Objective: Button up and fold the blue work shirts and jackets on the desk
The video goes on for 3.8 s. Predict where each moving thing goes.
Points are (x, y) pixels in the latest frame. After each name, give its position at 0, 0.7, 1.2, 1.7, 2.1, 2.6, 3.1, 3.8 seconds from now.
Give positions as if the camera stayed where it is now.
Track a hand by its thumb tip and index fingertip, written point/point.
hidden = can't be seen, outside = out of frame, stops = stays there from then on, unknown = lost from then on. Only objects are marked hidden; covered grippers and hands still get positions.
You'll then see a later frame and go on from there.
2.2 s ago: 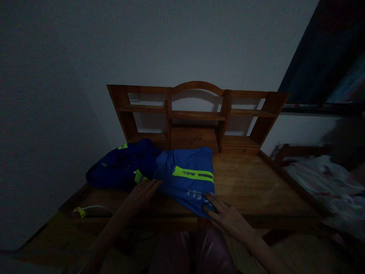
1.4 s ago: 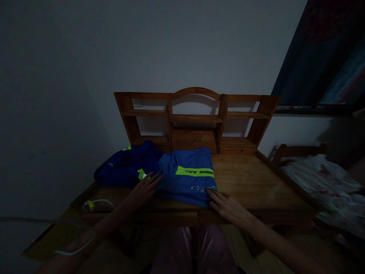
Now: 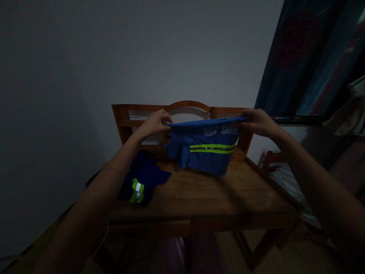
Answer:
light blue work shirt with reflective stripe: (204, 148) (202, 190) (201, 191) (200, 190) (200, 191) (200, 190) (201, 189) (208, 174)
left hand: (173, 128)/(171, 125) (196, 178)/(193, 176) (180, 170)/(176, 166) (170, 163)/(170, 162) (167, 164)/(167, 163) (188, 171)/(188, 165) (187, 228)/(196, 200) (182, 183)/(187, 177)

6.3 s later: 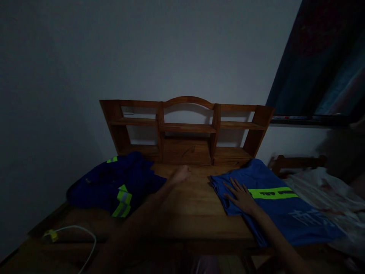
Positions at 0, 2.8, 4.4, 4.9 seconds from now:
dark blue work jacket with reflective stripes: (116, 184) (147, 208) (176, 130) (150, 47)
left hand: (187, 170)/(186, 172) (170, 121)/(172, 125) (96, 41)/(110, 51) unknown
right hand: (227, 196)/(225, 183) (201, 142)/(211, 113) (243, 34)/(252, 51) unknown

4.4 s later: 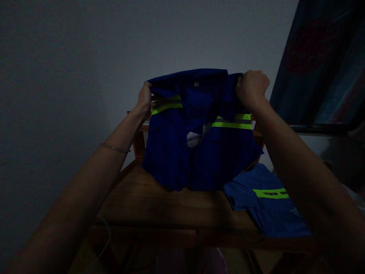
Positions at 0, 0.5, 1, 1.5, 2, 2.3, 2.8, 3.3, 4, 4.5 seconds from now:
dark blue work jacket with reflective stripes: (198, 133) (197, 98) (205, 136) (195, 210) (195, 209) (196, 208) (193, 205) (193, 200) stops
left hand: (149, 80)/(154, 84) (162, 37)/outside (162, 50)/(151, 17) (182, 165)/(177, 163) (181, 178)/(178, 179) (182, 173)/(182, 176) (183, 171)/(183, 175) (182, 171)/(183, 174) (187, 182)/(188, 170) (189, 189)/(187, 171)
right hand: (240, 74)/(247, 82) (283, 13)/outside (263, 31)/(258, 34) (212, 161)/(211, 153) (206, 185)/(213, 188) (211, 175)/(211, 182) (207, 181)/(209, 180) (199, 165)/(203, 165) (200, 180)/(197, 170) (198, 183)/(203, 165)

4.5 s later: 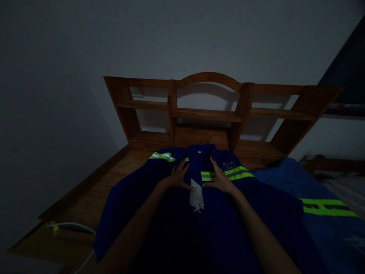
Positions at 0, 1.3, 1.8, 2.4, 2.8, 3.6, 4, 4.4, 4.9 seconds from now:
dark blue work jacket with reflective stripes: (198, 209) (198, 211) (199, 223) (199, 216) (198, 213) (198, 205) (199, 209) (197, 207) (196, 208)
left hand: (191, 189)/(190, 164) (194, 179)/(185, 167) (198, 202)/(188, 191) (187, 173)/(187, 170) (187, 172)/(185, 170) (188, 166)/(187, 165) (195, 171)/(194, 169) (193, 171)/(191, 170) (193, 168)/(191, 168)
right hand: (204, 183)/(212, 159) (211, 160)/(211, 161) (205, 168)/(203, 164) (204, 170)/(203, 154) (201, 169)/(199, 166) (208, 145)/(207, 144) (203, 159)/(201, 154) (206, 180)/(203, 179) (204, 180)/(199, 178)

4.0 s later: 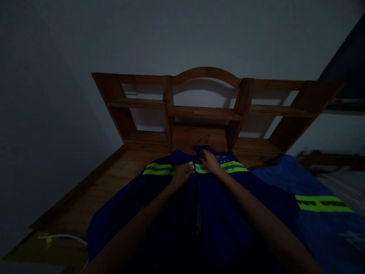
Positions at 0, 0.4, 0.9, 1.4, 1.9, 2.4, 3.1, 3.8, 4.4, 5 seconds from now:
left hand: (194, 171)/(193, 169) (192, 171)/(190, 170) (191, 168)/(189, 169) (166, 162)/(165, 161) (171, 147)/(170, 144) (187, 233)/(195, 209) (190, 173)/(187, 173) (195, 175)/(193, 174) stops
right hand: (201, 159)/(200, 154) (205, 181)/(202, 180) (203, 180)/(197, 179) (205, 178)/(200, 177) (207, 178)/(201, 176) (206, 182)/(200, 181) (205, 181)/(198, 179) (201, 174)/(198, 173) (198, 174)/(196, 174) (197, 175)/(197, 174)

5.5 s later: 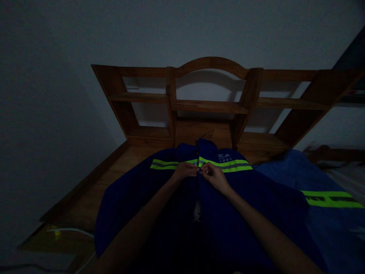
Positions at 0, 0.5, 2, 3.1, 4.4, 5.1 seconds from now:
dark blue work jacket with reflective stripes: (199, 207) (199, 207) (200, 208) (204, 218) (205, 214) (204, 214)
left hand: (201, 169)/(198, 169) (201, 171)/(198, 170) (199, 173)/(198, 169) (197, 202)/(197, 201) (204, 200)/(205, 205) (205, 202)/(202, 197)
right hand: (202, 173)/(202, 170) (204, 169)/(203, 170) (209, 168)/(207, 167) (216, 214)/(210, 206) (211, 207)/(212, 204) (214, 204)/(212, 204)

